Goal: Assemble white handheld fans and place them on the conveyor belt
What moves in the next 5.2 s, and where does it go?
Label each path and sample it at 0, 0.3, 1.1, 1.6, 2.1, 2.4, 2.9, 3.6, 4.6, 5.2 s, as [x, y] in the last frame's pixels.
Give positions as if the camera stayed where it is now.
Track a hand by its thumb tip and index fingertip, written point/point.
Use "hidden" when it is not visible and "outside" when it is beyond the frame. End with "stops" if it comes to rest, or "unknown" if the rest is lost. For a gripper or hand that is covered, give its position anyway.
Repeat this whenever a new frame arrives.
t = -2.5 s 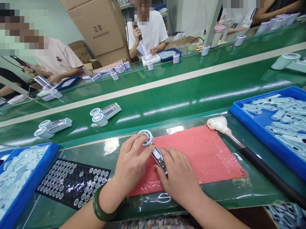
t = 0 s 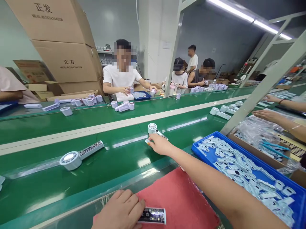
white handheld fan: [156, 132] [160, 128] [197, 132] stops
white handheld fan: [142, 214] [140, 217] outside outside outside [159, 225] [155, 134] [171, 135] stops
white handheld fan: [80, 156] [80, 156] [80, 156] [80, 156] [80, 156] [80, 156] [80, 156] outside outside outside
small pale blue cover plate: [148, 141] [156, 133] [144, 218] outside outside [141, 208] [146, 133] hidden hidden hidden
small pale blue cover plate: hidden hidden hidden hidden hidden hidden hidden [185, 215] outside outside
left hand: [140, 217]/[145, 206] [141, 224]/[144, 206] [140, 218]/[142, 217] outside outside [131, 200]/[143, 196] [140, 133]/[141, 127] [132, 228]/[133, 220] outside outside
right hand: [151, 141]/[151, 140] [158, 135]/[155, 134] [150, 211]/[151, 219] outside/[143, 223] outside/[142, 226] [187, 215]/[180, 193] [227, 158]/[222, 154] [189, 207]/[182, 203] outside outside

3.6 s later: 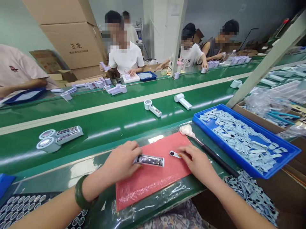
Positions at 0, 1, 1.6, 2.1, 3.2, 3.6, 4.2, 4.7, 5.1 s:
white handheld fan: [142, 160] [137, 164] [145, 167] [151, 181] [143, 110] [157, 115] stops
white handheld fan: [59, 140] [59, 140] [59, 140] [59, 140] [59, 140] [87, 126] [105, 137] [148, 164] [141, 164]
small pale blue cover plate: [175, 155] [145, 163] [148, 167] [153, 180] [144, 111] [158, 116] stops
small pale blue cover plate: hidden hidden hidden hidden hidden hidden [162, 149] [168, 149] [149, 164]
left hand: [138, 160]/[139, 157] [146, 166]/[149, 160] [147, 170]/[148, 167] [147, 179]/[152, 171] [136, 115]/[142, 112] [92, 131]/[89, 124] [108, 143]/[111, 137] [147, 169]/[148, 164] [149, 168]/[150, 164]
right hand: [180, 152]/[175, 150] [152, 161]/[153, 163] [152, 167]/[150, 162] [153, 178]/[146, 168] [223, 137]/[218, 135] unknown

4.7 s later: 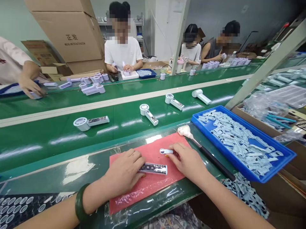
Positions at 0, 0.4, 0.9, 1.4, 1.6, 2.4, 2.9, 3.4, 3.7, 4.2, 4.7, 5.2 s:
white handheld fan: [148, 114] [148, 114] [148, 114] [148, 114] [148, 114] [148, 114] [148, 114] [165, 107] [166, 107] [169, 106] [172, 105] [175, 104]
white handheld fan: [145, 168] [137, 168] [144, 173] [148, 185] [150, 182] [150, 166] [138, 108] [138, 103] stops
small pale blue cover plate: [166, 151] [146, 167] [147, 178] [151, 182] [151, 180] [150, 170] [143, 129] [139, 104] stops
left hand: [143, 171]/[145, 166] [145, 170]/[147, 166] [143, 181]/[146, 179] [147, 184]/[152, 175] [147, 183]/[151, 178] [147, 174]/[149, 170] [133, 111]/[141, 111] [163, 106]/[166, 99] [163, 105]/[167, 103] [165, 103]/[169, 102] [168, 103]/[172, 102] [170, 102]/[174, 101]
right hand: [167, 154]/[168, 153] [152, 169]/[151, 170] [152, 181]/[147, 170] [153, 183]/[147, 171] [153, 183]/[147, 172] [159, 170]/[152, 157] [176, 109]/[173, 109] [170, 106]/[169, 107] [172, 105]/[171, 106] [173, 105]/[173, 105] [177, 104]/[177, 105] [178, 104]/[178, 104]

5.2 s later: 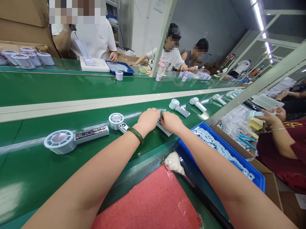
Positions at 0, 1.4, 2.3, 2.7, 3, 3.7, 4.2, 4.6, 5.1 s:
left hand: [153, 118]/[158, 116] outside/[162, 207] outside outside/[166, 219] outside/[157, 208] outside/[170, 211] outside/[152, 195] outside/[165, 213] outside/[156, 215]
right hand: [162, 119]/[162, 119] outside unknown

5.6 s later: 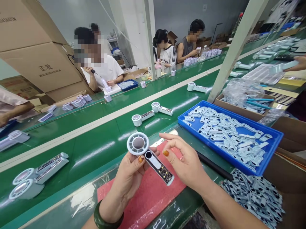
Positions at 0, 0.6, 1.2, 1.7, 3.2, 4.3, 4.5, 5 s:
white handheld fan: [147, 155] [119, 123] [130, 119] [149, 116] stops
white handheld fan: [142, 118] [142, 118] [142, 118] [151, 110] [144, 187] [148, 201] [149, 197] [147, 200]
small pale blue cover plate: [153, 159] [124, 127] [131, 122] hidden hidden hidden hidden hidden
small pale blue cover plate: hidden hidden hidden hidden [147, 183] [153, 201] [153, 198] [151, 198]
left hand: [145, 156]/[147, 146] [130, 127]/[129, 127] [133, 120]/[126, 123] [156, 110]/[154, 109] [146, 193]/[145, 182] [151, 208]/[152, 197] [150, 207]/[152, 196] [150, 206]/[152, 192]
right hand: [165, 149]/[165, 153] [133, 137]/[132, 122] [183, 117]/[181, 115] [189, 119]/[188, 117] [152, 187]/[150, 182] [158, 202]/[147, 186] [158, 202]/[147, 187] [156, 199]/[146, 186]

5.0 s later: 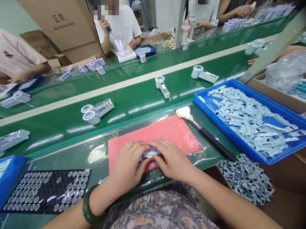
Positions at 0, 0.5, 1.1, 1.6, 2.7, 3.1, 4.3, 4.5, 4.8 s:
white handheld fan: [146, 155] [140, 114] [161, 88] stops
white handheld fan: [99, 113] [99, 113] [104, 105] [124, 128] [143, 145] [146, 150] [147, 106] [144, 93] [145, 92]
white handheld fan: [95, 107] [95, 107] [95, 107] [95, 107] [95, 107] [95, 107] [95, 107] [95, 107] [121, 86]
small pale blue cover plate: [150, 155] [142, 116] [162, 89] stops
small pale blue cover plate: hidden hidden [242, 109] [165, 139] [150, 144] [151, 153] [149, 109] [146, 96] [146, 94]
left hand: [148, 159]/[152, 150] [138, 109]/[143, 110] [115, 109]/[111, 103] [126, 131]/[126, 127] [148, 146]/[149, 144] [149, 154]/[149, 151] [143, 102]/[149, 104] [142, 88]/[148, 90] [128, 94]/[125, 92]
right hand: [154, 156]/[147, 145] [204, 124]/[205, 128] [226, 108]/[228, 110] [169, 143]/[165, 135] [154, 144]/[155, 147] [155, 153]/[152, 144] [216, 115]/[212, 111] [218, 109]/[216, 105] [218, 110]/[215, 109]

